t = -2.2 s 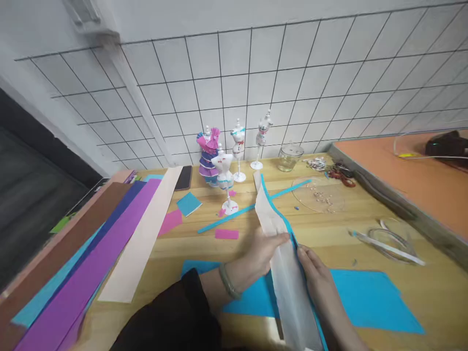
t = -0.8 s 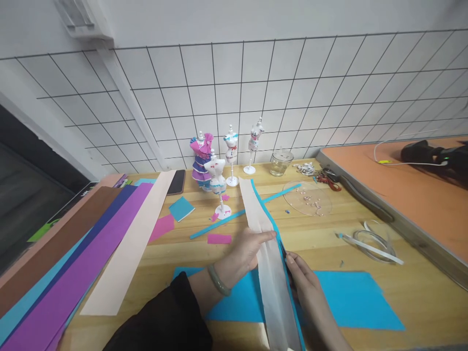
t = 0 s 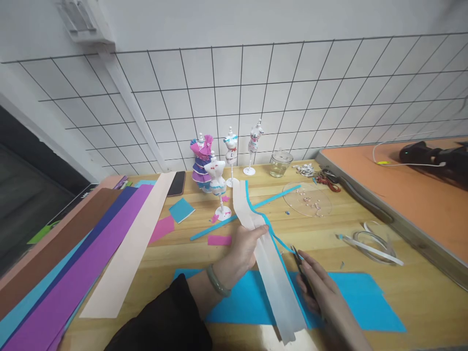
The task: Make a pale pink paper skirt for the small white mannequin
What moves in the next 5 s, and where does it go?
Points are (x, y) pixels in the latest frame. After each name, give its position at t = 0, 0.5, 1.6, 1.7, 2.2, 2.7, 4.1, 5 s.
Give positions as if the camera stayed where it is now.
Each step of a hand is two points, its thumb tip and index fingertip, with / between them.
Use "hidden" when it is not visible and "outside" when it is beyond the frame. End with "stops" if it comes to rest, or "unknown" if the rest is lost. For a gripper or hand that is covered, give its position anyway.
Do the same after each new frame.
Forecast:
pale pink paper strip with blue trim: (268, 257) (266, 254) (272, 259) (272, 259) (275, 261) stops
black and yellow thread snips: (301, 268) (348, 266) (293, 267) (293, 267) (291, 267) (290, 262) (287, 255) (291, 254)
left hand: (274, 227)/(266, 222) (271, 225)/(263, 222) (284, 238)/(275, 235) (284, 238)/(275, 234) (291, 248)/(283, 245) (288, 248)/(284, 239) (290, 248)/(283, 240) (288, 241)/(282, 237)
right hand: (300, 261)/(294, 254) (345, 252)/(337, 255) (290, 254)/(291, 280) (290, 254)/(291, 280) (288, 250)/(288, 274) (289, 250)/(292, 275) (287, 247)/(295, 273) (290, 250)/(300, 274)

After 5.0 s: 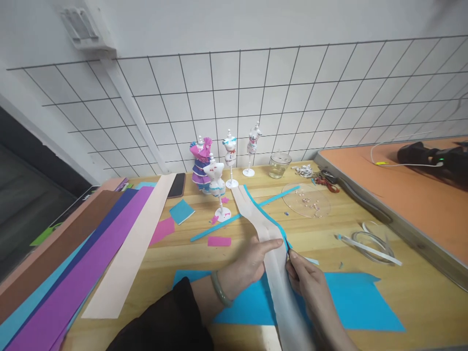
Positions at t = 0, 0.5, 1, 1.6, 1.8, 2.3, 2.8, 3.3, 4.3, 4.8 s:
left hand: (286, 241)/(281, 237) (280, 236)/(271, 230) (286, 242)/(278, 236) (287, 243)/(279, 237) (287, 243)/(280, 235) (287, 243)/(278, 235) (288, 245)/(278, 239) (280, 231)/(277, 234) (289, 246)/(284, 235) (288, 247)/(282, 236)
right hand: (289, 250)/(299, 274) (283, 256)/(291, 278) (283, 251)/(290, 275) (285, 250)/(292, 271) (285, 250)/(292, 272) (285, 249)/(292, 272) (284, 250)/(294, 275) (287, 252)/(295, 278) (286, 251)/(279, 253) (284, 251)/(279, 252)

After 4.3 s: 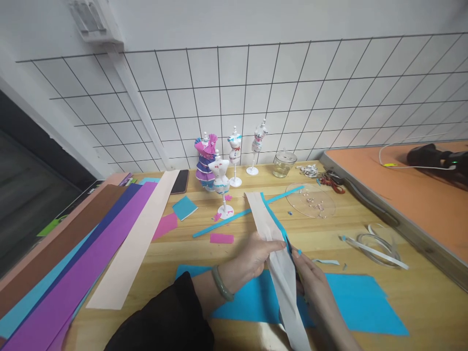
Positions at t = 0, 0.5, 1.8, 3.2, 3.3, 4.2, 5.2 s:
pale pink paper strip with blue trim: (282, 265) (282, 267) (271, 263) (273, 264) (272, 265) (273, 262) (273, 260)
black and yellow thread snips: (290, 250) (290, 251) (292, 255) (291, 261) (290, 259) (287, 249) (285, 247)
left hand: (293, 246)/(288, 234) (291, 247)/(285, 236) (282, 236)/(280, 234) (289, 237)/(282, 231) (288, 238)/(280, 229) (287, 238)/(283, 229) (286, 238)/(279, 227)
right hand: (289, 251)/(282, 253) (288, 250)/(282, 252) (290, 250)/(290, 268) (286, 246)/(278, 241) (284, 246)/(277, 240) (284, 243)/(280, 236) (283, 242)/(280, 236)

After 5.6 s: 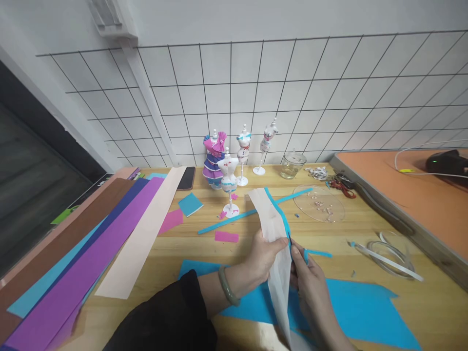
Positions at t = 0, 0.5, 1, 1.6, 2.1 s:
black and yellow thread snips: (292, 249) (301, 253) (306, 258) (307, 262) (309, 266)
left hand: (293, 241)/(286, 229) (291, 237)/(283, 224) (287, 227)/(278, 221) (277, 217)/(269, 215) (283, 223)/(272, 219)
right hand: (290, 245)/(285, 241) (283, 250)/(286, 247) (290, 261)/(295, 245) unknown

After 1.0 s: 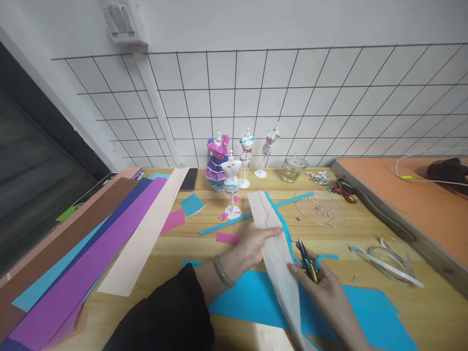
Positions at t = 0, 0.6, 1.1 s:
left hand: (288, 229)/(279, 223) (278, 219)/(270, 217) (284, 225)/(274, 221)

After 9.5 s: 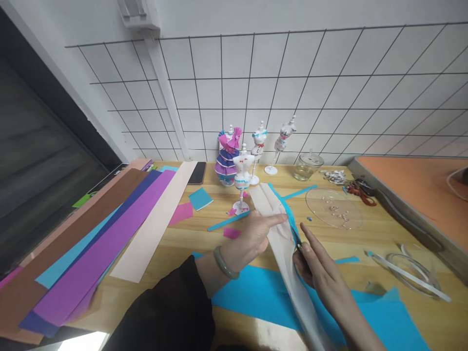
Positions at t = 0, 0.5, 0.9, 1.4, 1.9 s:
left hand: (293, 215)/(285, 207) (297, 222)/(289, 218) (302, 227)/(292, 222) stops

